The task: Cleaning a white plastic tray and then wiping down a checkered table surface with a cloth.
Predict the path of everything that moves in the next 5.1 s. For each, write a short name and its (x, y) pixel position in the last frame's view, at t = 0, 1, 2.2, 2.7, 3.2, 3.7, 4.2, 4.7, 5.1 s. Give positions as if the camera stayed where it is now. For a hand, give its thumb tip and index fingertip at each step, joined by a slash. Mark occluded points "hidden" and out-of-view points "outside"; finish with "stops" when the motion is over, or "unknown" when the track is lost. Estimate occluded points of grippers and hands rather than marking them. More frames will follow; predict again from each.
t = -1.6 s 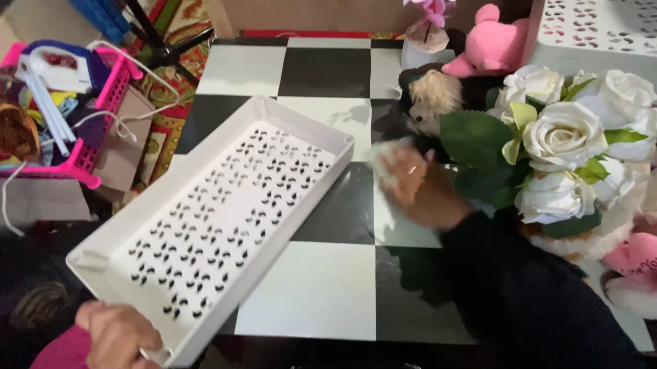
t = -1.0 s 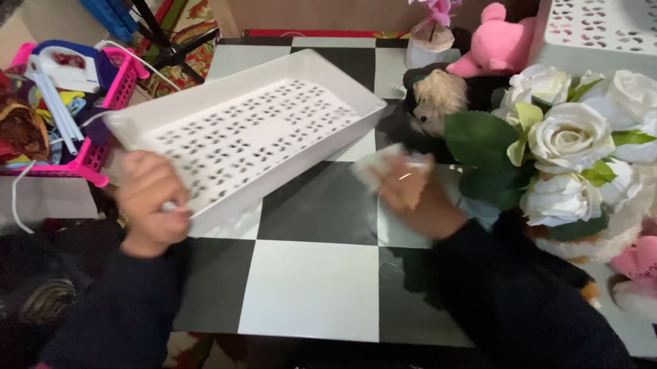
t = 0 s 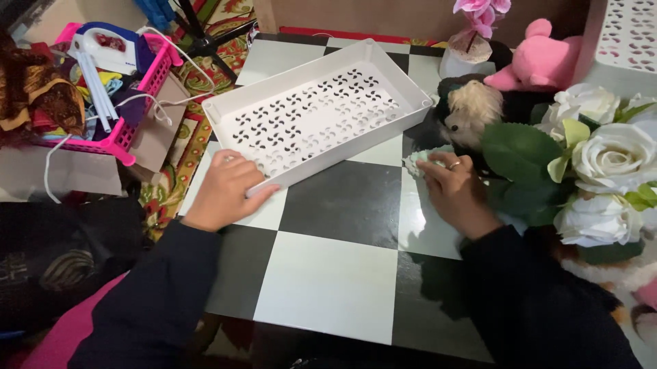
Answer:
white perforated plastic tray: (316, 116) (322, 109) (341, 103) (329, 119) (321, 114) (316, 116) (310, 114) (308, 113) (310, 108)
light green cloth: (423, 164) (311, 153) (303, 152) (440, 63) (342, 133) (352, 142) (284, 181) (400, 96) (249, 148)
left hand: (278, 189)/(261, 184) (268, 152)/(267, 177) (267, 135)/(267, 171) (179, 55)/(233, 74) (208, 98)/(217, 102) (203, 99)/(212, 98) (198, 105)/(206, 105) (206, 111)/(206, 105) (189, 110)/(202, 114)
right hand: (428, 178)/(420, 165) (302, 209)/(312, 148) (305, 199)/(300, 157) (426, 98)/(434, 59) (325, 173)/(307, 141) (363, 129)/(368, 116) (280, 197)/(288, 184) (389, 107)/(398, 102) (266, 160)/(258, 144)

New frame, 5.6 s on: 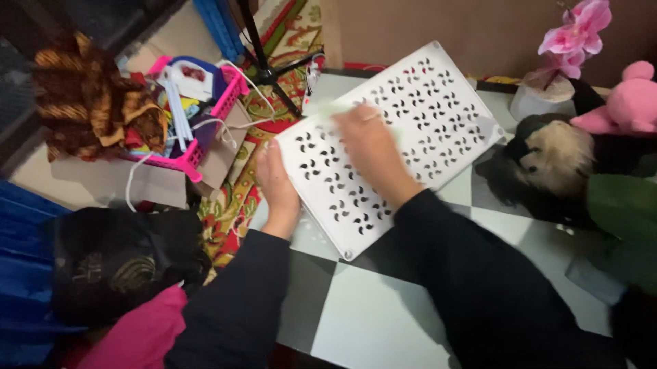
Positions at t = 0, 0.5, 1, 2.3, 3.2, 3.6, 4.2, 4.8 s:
white perforated plastic tray: (388, 146) (393, 150) (383, 158) (375, 151) (375, 137) (380, 139) (388, 140) (393, 147)
light green cloth: (334, 113) (346, 105) (418, 83) (355, 221) (363, 209) (396, 163) (518, 99) (524, 100)
left hand: (270, 142)/(286, 149) (276, 146)/(288, 152) (268, 143)/(282, 149) (262, 139)/(285, 135) (281, 146)/(284, 144) (280, 146)/(296, 143) (283, 147)/(305, 147) (267, 138)/(303, 139)
right hand: (336, 130)/(333, 130) (344, 122)/(333, 111) (409, 87)/(414, 93) (370, 249)/(343, 235) (369, 234)/(352, 214) (410, 187)/(408, 158) (505, 127)/(519, 91) (524, 131)/(539, 89)

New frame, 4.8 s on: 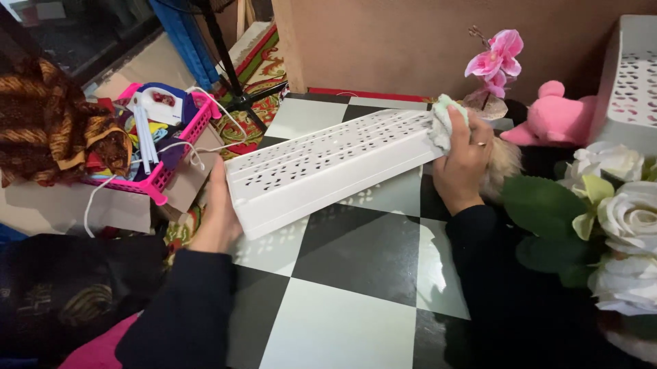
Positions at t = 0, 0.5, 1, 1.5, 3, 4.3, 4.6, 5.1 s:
white perforated plastic tray: (337, 164) (328, 146) (321, 146) (319, 143) (332, 151) (354, 127) (361, 122) (364, 122)
light green cloth: (445, 120) (465, 92) (396, 136) (293, 205) (306, 163) (367, 144) (371, 135) (377, 125)
left hand: (218, 158)/(257, 159) (218, 193)/(214, 147) (213, 165)/(208, 139) (227, 167)/(217, 141) (257, 181)/(256, 162) (255, 103)/(273, 111) (280, 120)/(288, 109) (282, 131)/(285, 118)
right hand: (450, 147)/(453, 110) (453, 114)/(470, 78) (398, 159)/(407, 119) (318, 220)/(305, 206) (331, 182)/(321, 173) (370, 163)/(371, 153) (376, 150)/(377, 141) (376, 152)/(378, 138)

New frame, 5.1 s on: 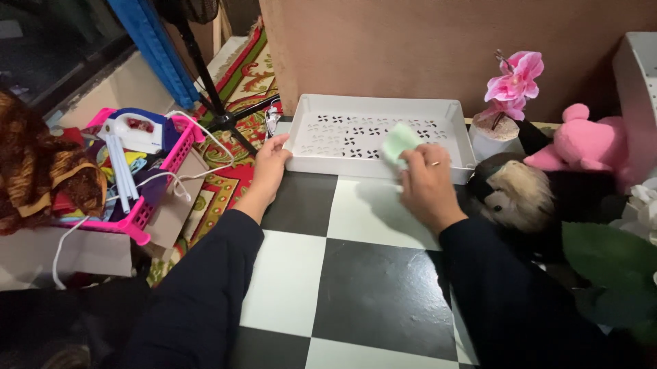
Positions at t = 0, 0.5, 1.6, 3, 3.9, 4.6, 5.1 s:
white perforated plastic tray: (378, 138) (374, 126) stops
white perforated plastic tray: (641, 92) hidden hidden outside (345, 158) (361, 186) (373, 185)
light green cloth: (400, 144) (300, 237) (331, 253) hidden (452, 217) (427, 124) (347, 168)
left hand: (288, 151)/(290, 136) (282, 167)/(281, 157) (294, 180)/(295, 166) outside/(652, 112) (212, 174)/(232, 162) (258, 194)/(276, 181) (261, 198)/(275, 181)
right hand: (400, 173)/(402, 158) (323, 246)/(308, 237) (339, 295)/(328, 250) (484, 247)/(484, 231) (465, 239)/(453, 225) (437, 156)/(425, 133) (366, 212)/(334, 186)

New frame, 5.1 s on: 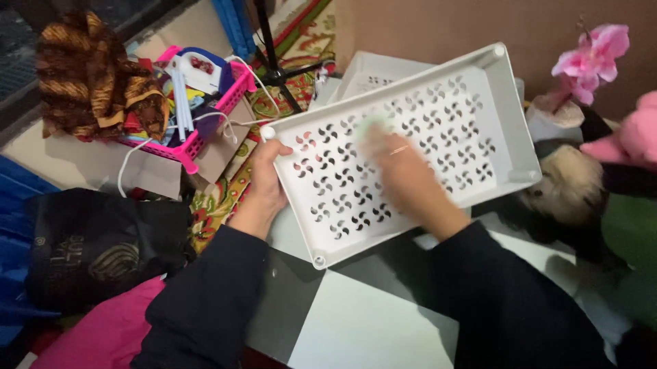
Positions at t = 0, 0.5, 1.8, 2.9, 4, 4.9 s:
white perforated plastic tray: (398, 156) (405, 161) (389, 169) (394, 177) (404, 206) (415, 210)
light green cloth: (374, 133) (323, 156) (461, 189) (433, 184) (495, 167) (429, 207)
left hand: (287, 149)/(303, 136) (288, 145)/(294, 145) (291, 149)/(314, 143) (294, 151)/(312, 143) (310, 165)/(334, 165) (318, 164)/(341, 169)
right hand: (386, 180)/(358, 149) (308, 198)/(300, 166) (487, 186)/(481, 181) (436, 189)/(436, 179) (460, 213)/(463, 185) (441, 223)/(437, 207)

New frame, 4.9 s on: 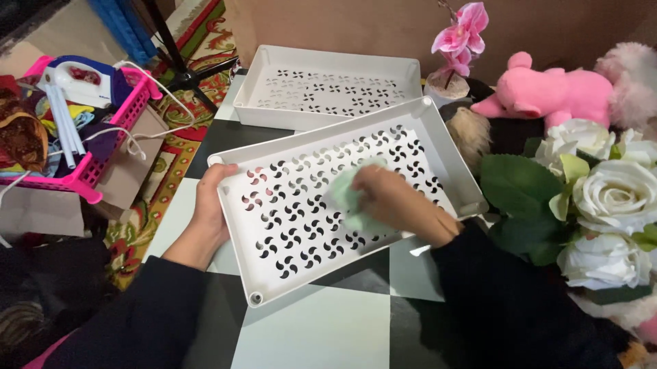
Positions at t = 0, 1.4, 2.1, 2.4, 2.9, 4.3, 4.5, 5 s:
white perforated plastic tray: (339, 198) (354, 208) (354, 212) (348, 215) (348, 217) (352, 213) (347, 213) (353, 213)
light green cloth: (351, 193) (282, 292) (341, 250) (395, 206) (404, 162) (382, 181) (409, 176) (359, 218)
left hand: (232, 168)/(261, 170) (239, 171)/(261, 174) (242, 171)/(260, 174) (243, 173)/(264, 177) (246, 171)/(263, 178) (246, 170)/(265, 178) (243, 168)/(260, 174) (249, 173)/(245, 163)
right hand: (364, 205)/(358, 191) (305, 322)/(271, 290) (356, 252)/(342, 242) (403, 183)/(408, 176) (389, 191)/(400, 168) (394, 202)/(391, 189) (423, 193)/(418, 188) (368, 223)/(368, 214)

